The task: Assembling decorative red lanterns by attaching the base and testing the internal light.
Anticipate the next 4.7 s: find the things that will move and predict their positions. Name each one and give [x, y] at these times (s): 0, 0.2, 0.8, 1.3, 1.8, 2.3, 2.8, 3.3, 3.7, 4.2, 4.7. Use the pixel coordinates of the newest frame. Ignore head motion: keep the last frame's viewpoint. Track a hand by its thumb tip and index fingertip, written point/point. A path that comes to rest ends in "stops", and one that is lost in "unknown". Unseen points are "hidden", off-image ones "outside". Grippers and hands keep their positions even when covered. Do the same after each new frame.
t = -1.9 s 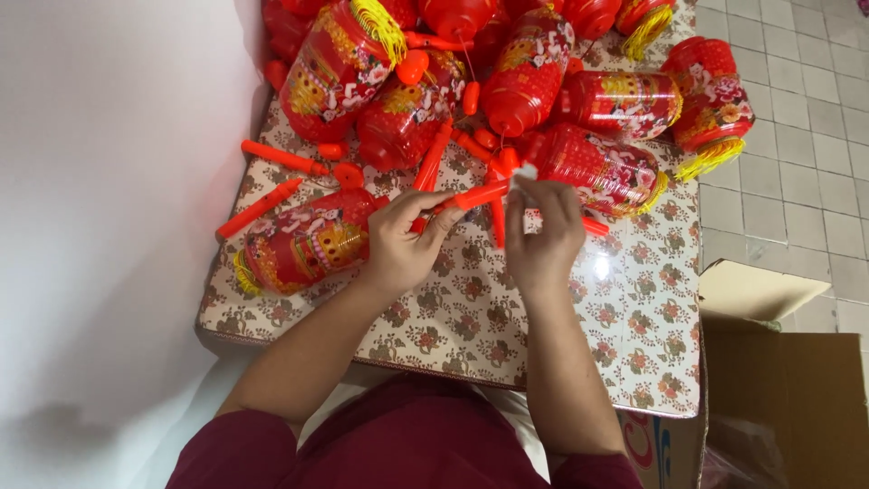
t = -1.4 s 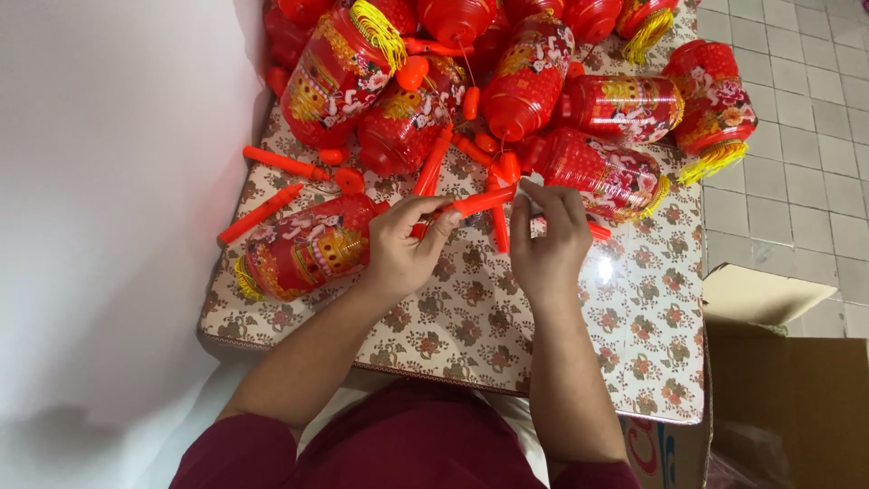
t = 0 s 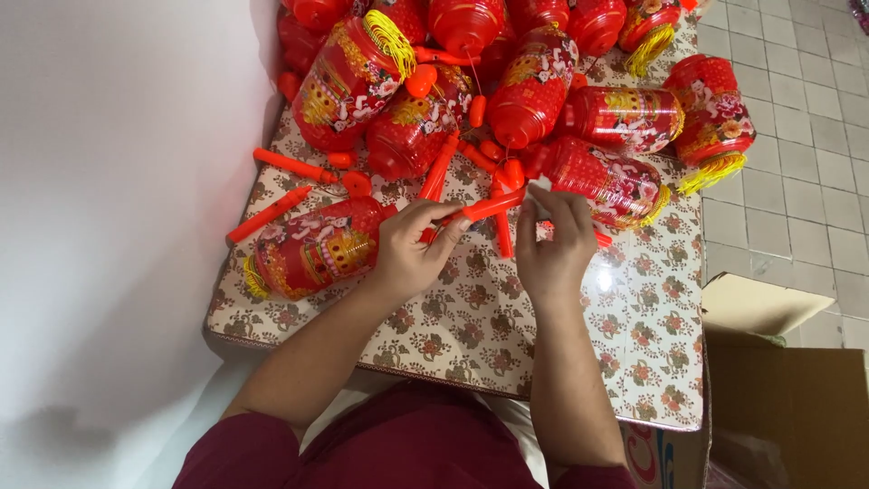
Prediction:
white tissue: [538, 189] [502, 198] [495, 203] [489, 205] [550, 183] [512, 211] [491, 214] [499, 209] [575, 189] [513, 206] hidden
red plastic lantern handle: [486, 208] [483, 209] [483, 210] [485, 211] [489, 203] [504, 202] [497, 186] [500, 192] [516, 211] [496, 228] [498, 237]
red lantern with yellow tassel: [319, 247] [319, 247] [319, 247] [319, 247] [319, 247] [326, 262] [321, 257] [321, 257] [323, 261] [310, 230] [310, 253]
left hand: [465, 219]/[461, 207] [466, 219]/[460, 209] [469, 221]/[465, 209] [467, 223]/[464, 207] [458, 216]/[456, 200] [472, 237]/[473, 216] [460, 222]/[466, 206] [464, 226]/[470, 211] [474, 237]/[486, 221] [461, 224]/[485, 217] [469, 226]/[474, 196]
right hand: [532, 199]/[529, 189] [493, 214]/[488, 204] [485, 217]/[481, 208] [481, 220]/[476, 211] [547, 198]/[549, 185] [515, 207]/[524, 196] [477, 220]/[488, 211] [483, 222]/[490, 218] [557, 196]/[569, 194] [515, 218]/[513, 212] [477, 231]/[491, 199]

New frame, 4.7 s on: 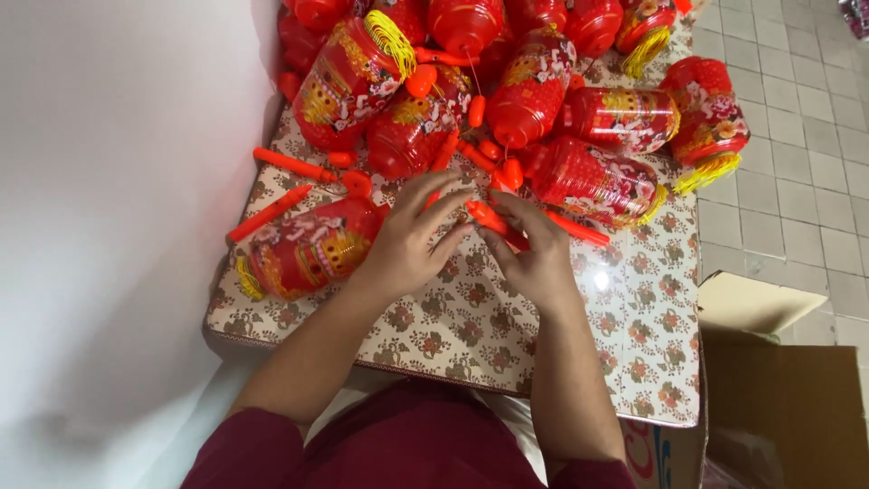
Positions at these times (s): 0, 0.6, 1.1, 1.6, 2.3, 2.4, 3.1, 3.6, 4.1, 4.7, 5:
white tissue: hidden hidden hidden [509, 253] [454, 209] [434, 214] [429, 211] [429, 216] [430, 216] [441, 208] [443, 210]
red plastic lantern handle: [501, 228] [530, 235] [518, 251] [506, 274] [485, 260] stops
round red lantern light cap: hidden [432, 222] [417, 224] [414, 216] [432, 215] [429, 213] [425, 220] [430, 216] [431, 216] [429, 223] [431, 228]
red lantern with yellow tassel: [312, 247] [332, 265] [308, 237] [302, 226] [322, 240] stops
left hand: [469, 221]/[475, 191] [454, 253]/[470, 264] [397, 214]/[440, 215] [415, 215]/[421, 196] [415, 209]/[441, 188] [405, 209]/[438, 183] [407, 212]/[433, 188] [412, 215]/[446, 192] [408, 221]/[446, 197] stops
right hand: [477, 227]/[491, 195] [496, 231]/[506, 201] [490, 252]/[487, 231] [494, 270]/[483, 237] [482, 227]/[467, 204] [457, 237]/[435, 214] [429, 232]/[429, 212] [423, 238]/[423, 220] [430, 236]/[428, 227] [441, 228]/[438, 218] [441, 227]/[440, 217]

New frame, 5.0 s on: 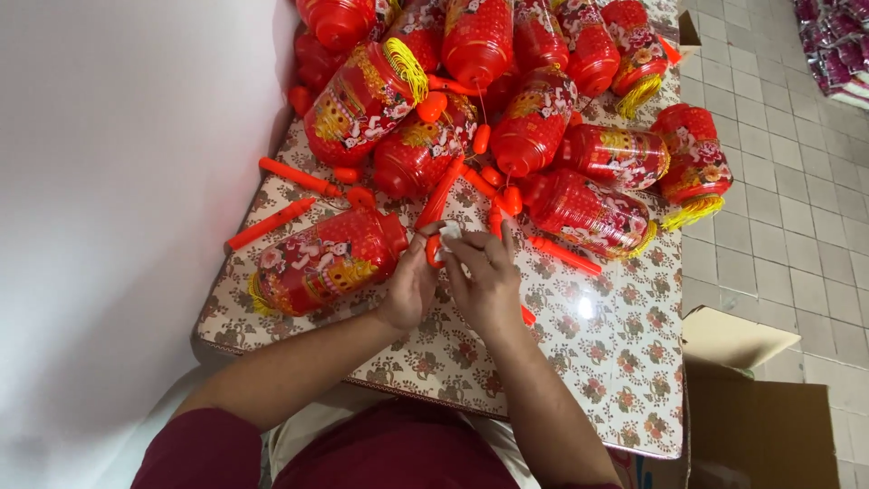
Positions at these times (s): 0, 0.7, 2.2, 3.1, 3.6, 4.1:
white tissue: [449, 234] [450, 231] [443, 245] [428, 267] [444, 253] [437, 253]
left hand: [418, 244]/[448, 220] [417, 245]/[445, 219] [417, 239]/[442, 206] [406, 231]/[450, 207] [403, 233]/[455, 207] [405, 238]/[458, 217]
right hand: [446, 250]/[446, 240] [448, 248]/[449, 237] [442, 261]/[439, 246] [428, 270]/[429, 255] [436, 259]/[441, 239] [436, 255]/[440, 243]

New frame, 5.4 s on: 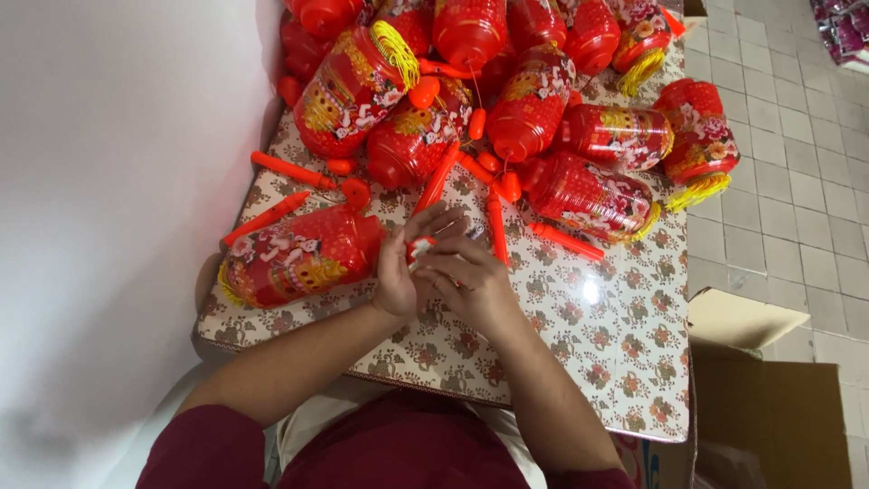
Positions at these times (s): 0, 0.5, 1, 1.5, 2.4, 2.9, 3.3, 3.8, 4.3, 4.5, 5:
right hand: [415, 268]/[417, 262] [423, 257]/[428, 250] [412, 271]/[415, 264] [429, 254]/[429, 251] [428, 254]/[423, 249] [429, 254]/[431, 242] [424, 274]/[419, 267] [431, 252]/[430, 243] [431, 255]/[425, 247] [420, 264]/[419, 257] [440, 256]/[431, 237]

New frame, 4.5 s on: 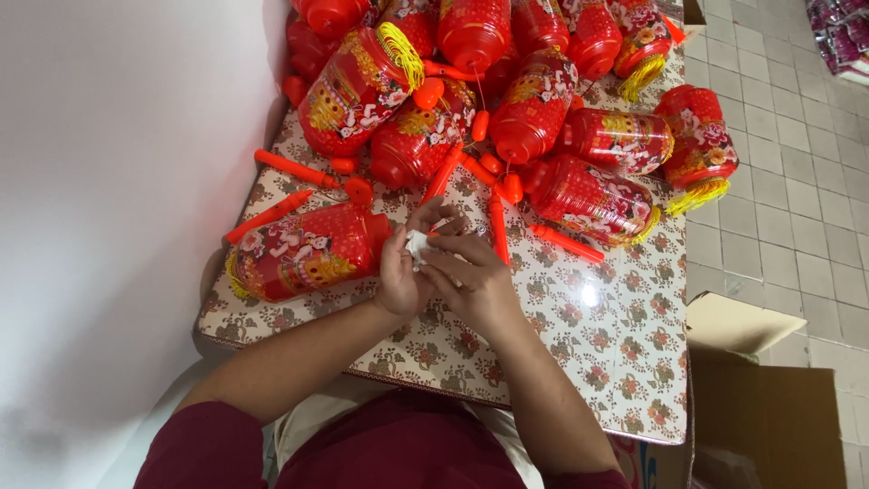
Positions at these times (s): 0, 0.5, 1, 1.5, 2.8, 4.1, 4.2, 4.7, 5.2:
white tissue: [417, 246] [435, 244] [420, 238] [436, 234] [426, 252] [434, 239] [426, 256] [441, 243] [429, 253]
left hand: [399, 229]/[439, 199] [410, 232]/[455, 205] [391, 226]/[439, 194] [394, 231]/[449, 206] stops
right hand: [423, 263]/[422, 257] [442, 256]/[434, 237] [422, 259]/[422, 242] [435, 255]/[435, 239] [427, 265]/[423, 260] [439, 256]/[432, 247] [429, 272]/[424, 264] [445, 257]/[439, 251] [428, 271]/[425, 263]

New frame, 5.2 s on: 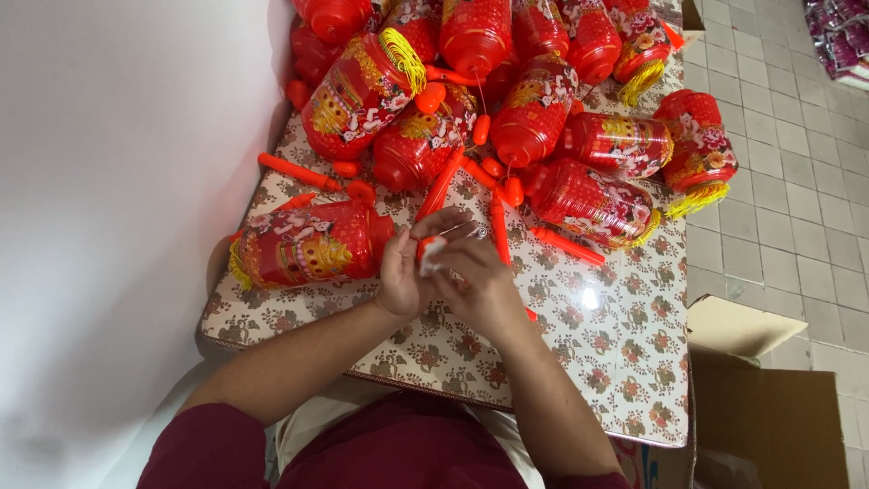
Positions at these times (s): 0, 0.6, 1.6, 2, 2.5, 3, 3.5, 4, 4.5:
white tissue: [432, 254] [435, 248] [439, 238] [464, 248] [431, 232] [430, 239] [447, 237] [440, 263] [421, 258]
round red lantern light cap: [426, 250] [427, 248] [433, 247] [444, 253] [424, 237] [425, 239] [433, 243] [436, 247] [432, 234]
red lantern with yellow tassel: [310, 244] [310, 244] [312, 249] [319, 246] [308, 244] [308, 240] [315, 237] [326, 236] [312, 236]
left hand: [400, 230]/[453, 209] [403, 230]/[456, 210] [410, 231]/[457, 204] [431, 240]/[473, 213] [406, 230]/[434, 191] [404, 229]/[446, 202] [413, 233]/[455, 202] [423, 244]/[467, 213] [409, 221]/[447, 206]
right hand: [431, 272]/[428, 265] [434, 260]/[431, 253] [439, 263]/[441, 238] [457, 257]/[456, 235] [429, 260]/[428, 231] [441, 254]/[430, 245] [450, 245]/[449, 231] [451, 241]/[445, 231] [425, 271]/[419, 246]

